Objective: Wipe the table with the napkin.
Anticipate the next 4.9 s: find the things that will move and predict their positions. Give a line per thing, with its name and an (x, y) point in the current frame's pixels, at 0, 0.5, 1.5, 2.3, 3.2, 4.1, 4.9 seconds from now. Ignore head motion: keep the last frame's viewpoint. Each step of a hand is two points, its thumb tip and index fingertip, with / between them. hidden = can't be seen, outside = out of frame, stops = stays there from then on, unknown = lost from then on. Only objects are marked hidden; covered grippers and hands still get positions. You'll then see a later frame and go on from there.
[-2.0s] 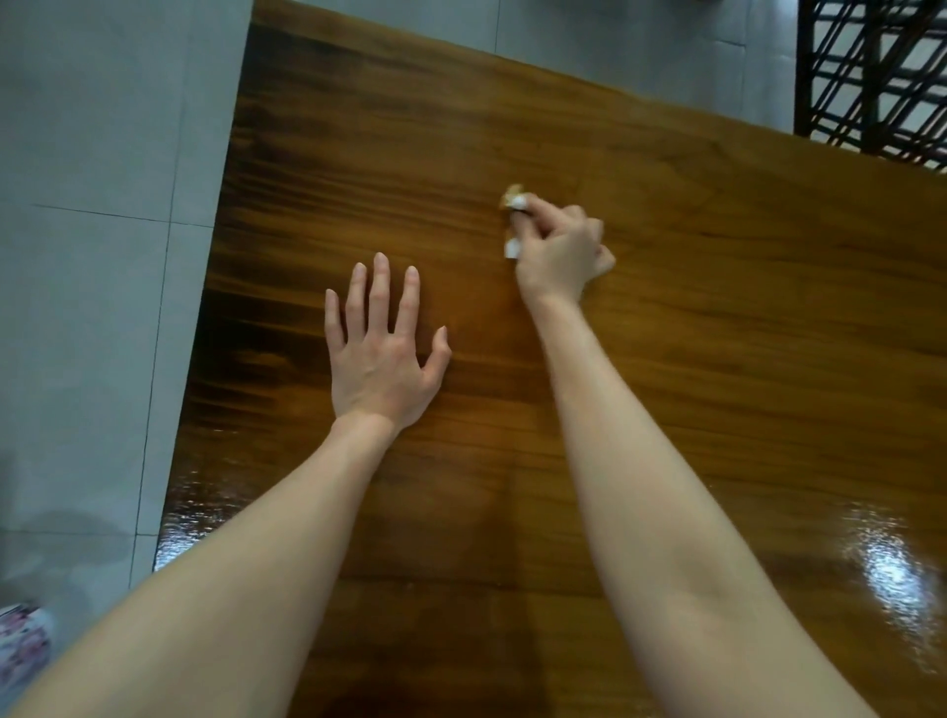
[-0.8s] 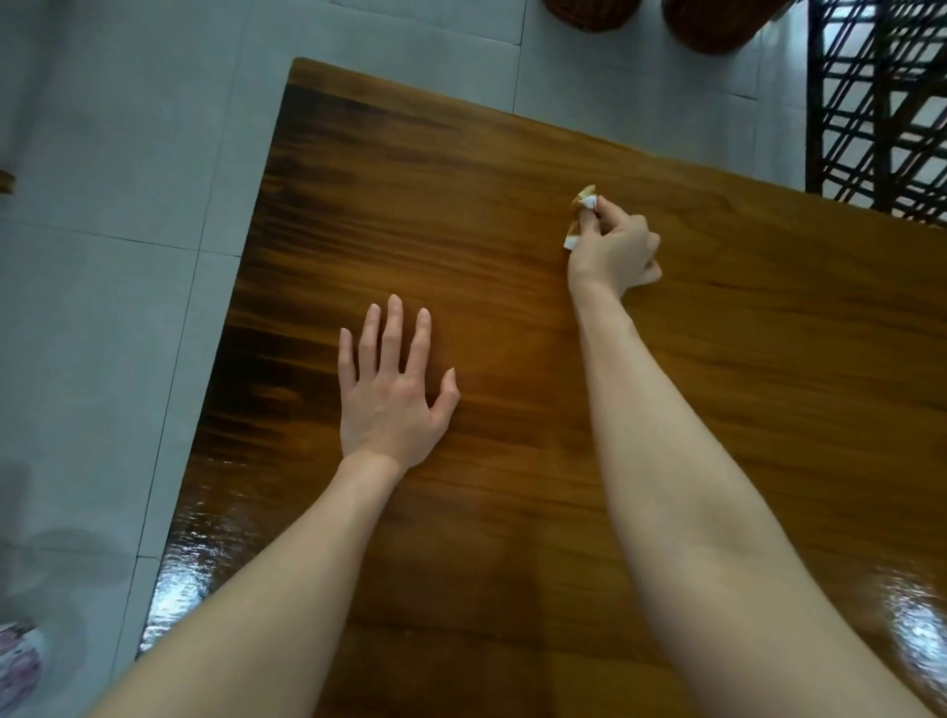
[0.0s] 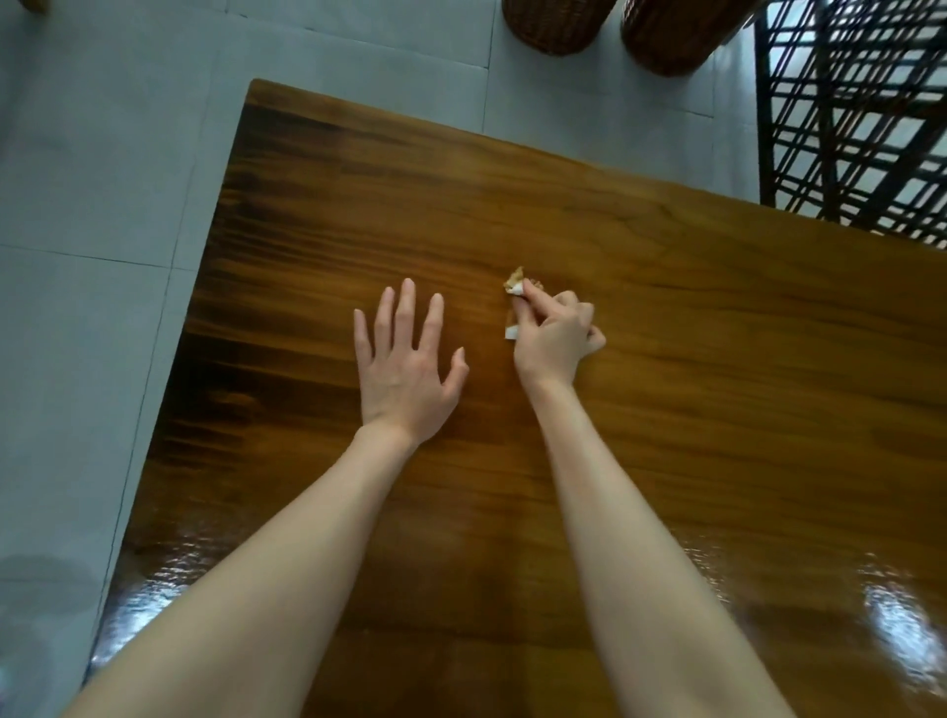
crumpled brown-stained napkin: (516, 301) (594, 272) (561, 343) (636, 568) (863, 644) outside outside
left hand: (463, 346)/(433, 295) (491, 329)/(463, 278) (487, 344)/(462, 292) (567, 612)/(545, 540) (753, 674)/(720, 604) outside/(934, 619) outside/(940, 605)
right hand: (523, 294)/(526, 277) (602, 264)/(605, 249) (566, 346)/(568, 327) (645, 573)/(649, 546) (877, 644)/(874, 620) outside outside

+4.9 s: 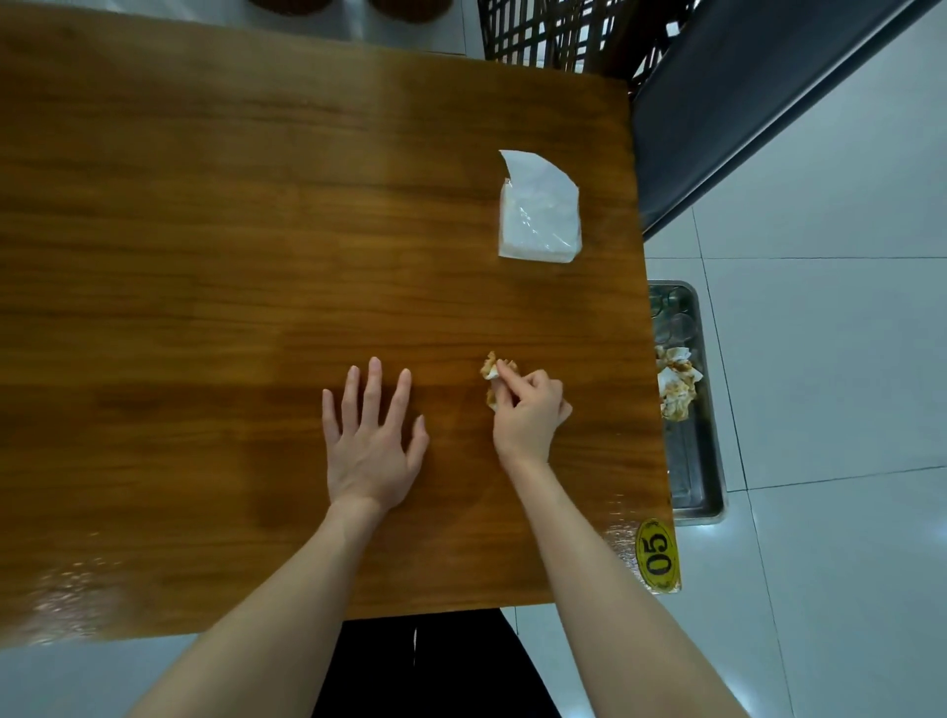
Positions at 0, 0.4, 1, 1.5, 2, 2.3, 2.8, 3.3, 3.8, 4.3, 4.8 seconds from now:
crumpled brown-stained napkin: (494, 376) (573, 374) (643, 370) (751, 359) (694, 373) (691, 380) (677, 379) stops
white paper napkin: (540, 179) (540, 179) (540, 179) (540, 179) (540, 179) (540, 179) (540, 179) (540, 179) (537, 183) (539, 133) (485, 139)
left hand: (421, 415)/(401, 372) (421, 415)/(403, 373) (561, 386)/(540, 348) (751, 378)/(722, 345) (682, 367)/(657, 345) (680, 363)/(653, 343) (709, 338)/(677, 310) (546, 249)/(514, 218) (530, 176)/(498, 169) (520, 100)/(523, 102) (463, 111)/(473, 109)
right hand: (500, 377)/(504, 358) (582, 372)/(588, 357) (649, 363)/(649, 352) (756, 358)/(755, 347) (694, 364)/(693, 360) (694, 367)/(691, 362) (720, 321)/(716, 316) (602, 242)/(603, 234) (545, 212)/(572, 200) (537, 214)/(564, 207) (511, 156)/(531, 148)

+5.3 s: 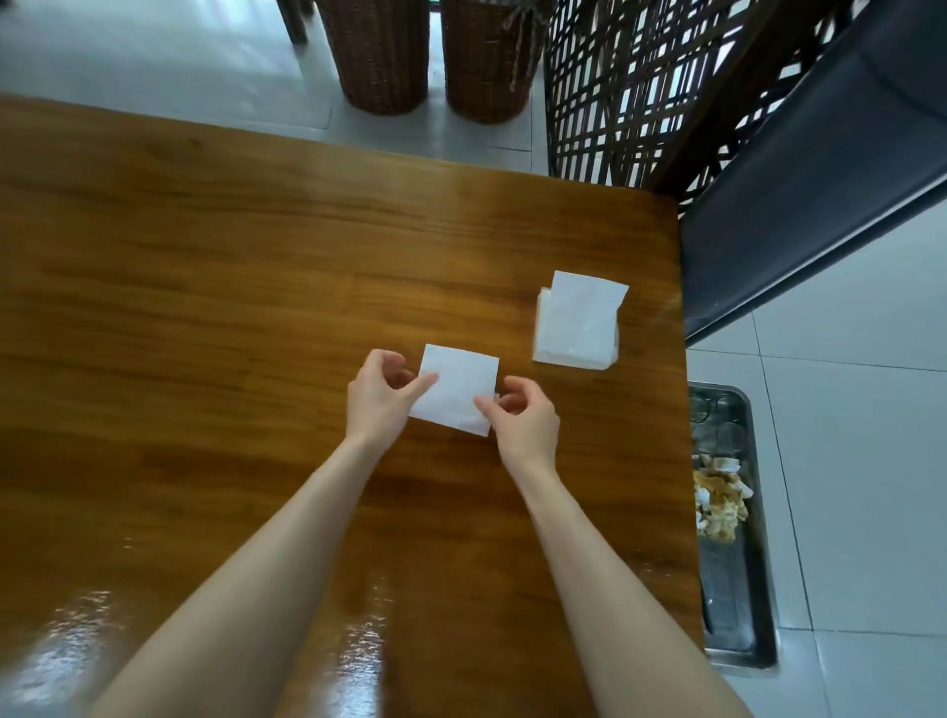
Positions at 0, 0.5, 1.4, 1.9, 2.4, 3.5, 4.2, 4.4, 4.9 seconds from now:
white paper napkin: (457, 389) (445, 395) (457, 334) (462, 359) (474, 360) (415, 274) (345, 213) (365, 239) (360, 304)
left hand: (433, 365)/(405, 358) (375, 379)/(354, 348) (372, 380)/(353, 350) (354, 361)/(338, 326) (355, 362)/(339, 326) (262, 264)/(250, 234) (260, 252)/(253, 223) (258, 252)/(252, 225) (228, 262)/(228, 235)
right hand: (481, 388)/(501, 377) (444, 387)/(445, 377) (455, 321)/(464, 316) (464, 349)/(470, 344) (473, 352)/(481, 345) (409, 258)/(419, 258) (338, 206)/(344, 202) (359, 229)/(365, 225) (353, 293)/(361, 289)

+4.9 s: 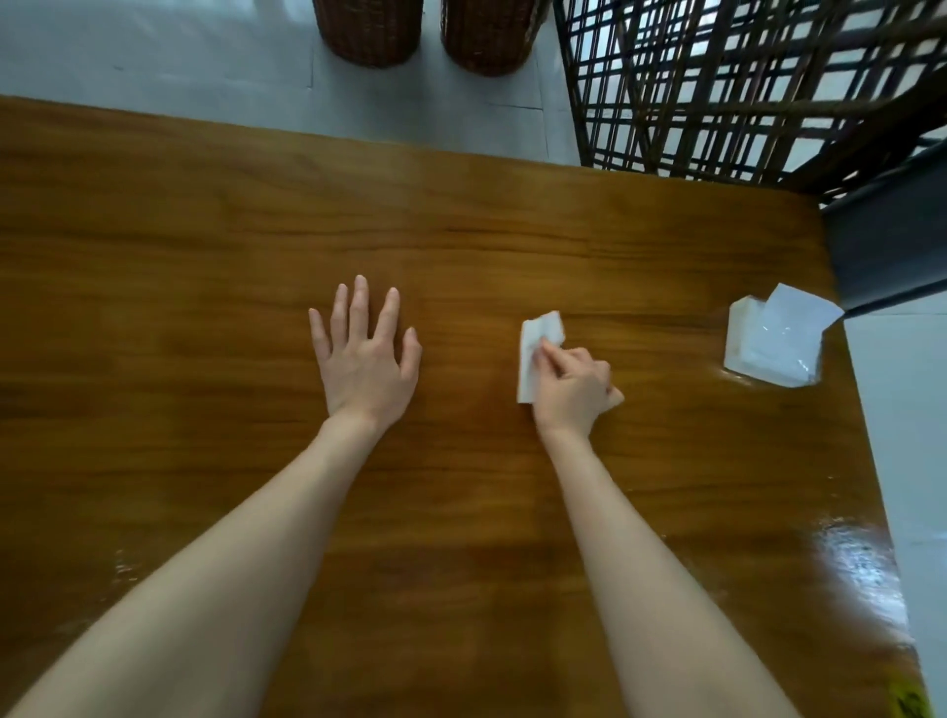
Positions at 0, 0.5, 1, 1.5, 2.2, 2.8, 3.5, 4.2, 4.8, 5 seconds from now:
white paper napkin: (540, 352) (519, 315) (530, 214) (523, 221) (350, 212) (303, 188) (140, 162) outside outside outside
left hand: (413, 328)/(389, 289) (393, 326)/(367, 283) (398, 261)/(371, 222) (398, 265)/(371, 226) (206, 265)/(184, 231) (132, 250)/(115, 212) (31, 228)/(23, 197) outside outside outside
right hand: (545, 345)/(542, 337) (520, 307)/(522, 298) (533, 202)/(531, 199) (524, 210)/(524, 205) (346, 202)/(345, 199) (302, 186)/(304, 180) (136, 161)/(139, 161) outside outside outside

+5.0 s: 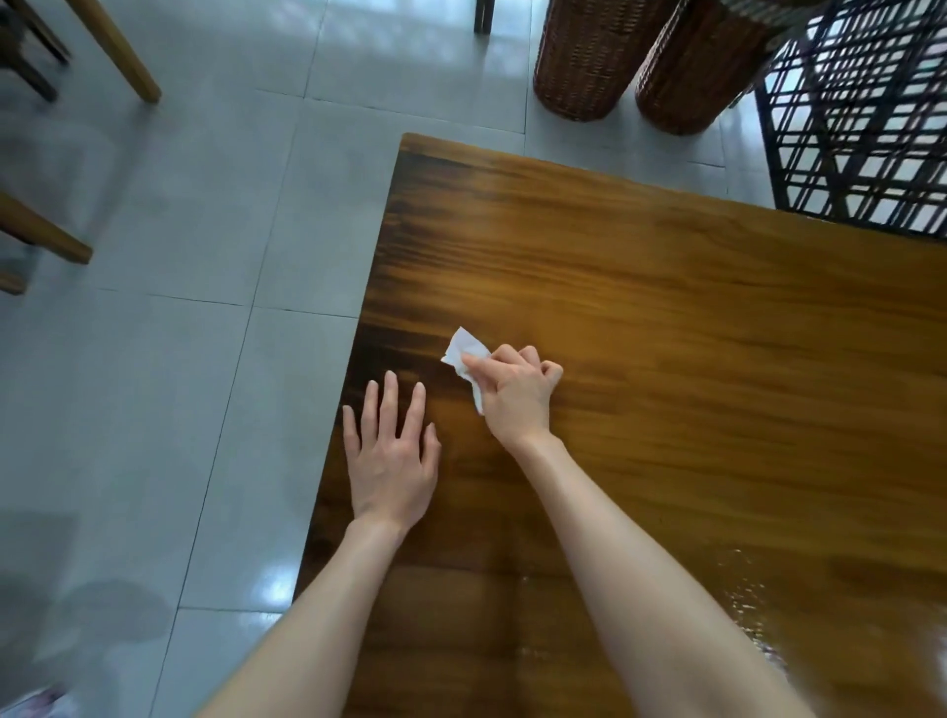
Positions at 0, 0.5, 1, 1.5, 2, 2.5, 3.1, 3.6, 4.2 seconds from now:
white paper napkin: (468, 363) (529, 421) (497, 481) (448, 461) (434, 456) (419, 534) (458, 642) (590, 678) (695, 656)
left hand: (435, 425)/(417, 388) (451, 494)/(431, 451) (417, 576)/(393, 526) (382, 601)/(352, 555) (376, 622)/(345, 573) (375, 624)/(345, 574) (379, 632)/(355, 578) (497, 692)/(486, 619) (608, 673)/(587, 607)
right hand: (482, 361)/(464, 358) (542, 425)/(529, 410) (508, 485)/(494, 467) (453, 464)/(444, 448) (438, 462)/(429, 447) (427, 541)/(417, 519) (458, 655)/(457, 626) (592, 691)/(589, 661) (697, 669)/(693, 642)

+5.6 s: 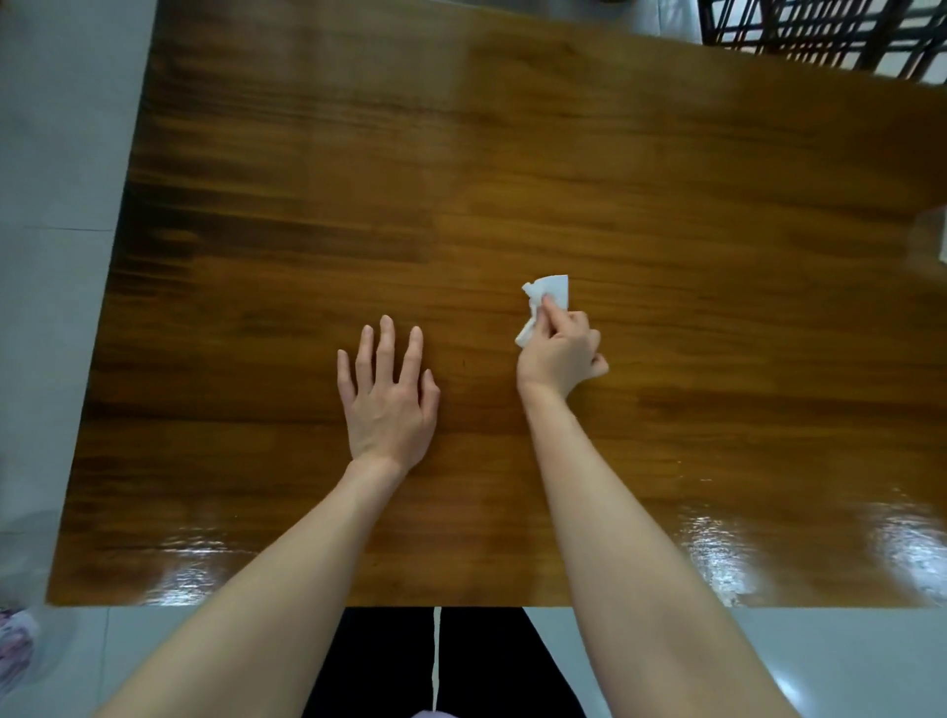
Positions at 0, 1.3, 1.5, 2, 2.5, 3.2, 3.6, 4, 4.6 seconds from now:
white paper napkin: (545, 305) (382, 165) (443, 149) (347, 117) (533, 196) (702, 258) (708, 290) (713, 310) (728, 362)
left hand: (427, 370)/(413, 332) (322, 225)/(304, 198) (322, 191)/(304, 158) (331, 197)/(311, 162) (352, 202)/(332, 166) (521, 279)/(497, 246) (647, 327)/(618, 288) (647, 328)/(614, 290) (678, 341)/(644, 297)
right hand: (546, 307)/(546, 294) (382, 168)/(380, 162) (452, 140)/(455, 133) (356, 113)/(352, 105) (538, 195)/(534, 187) (717, 259)/(713, 248) (724, 288)/(715, 275) (715, 309)/(712, 298) (732, 366)/(729, 351)

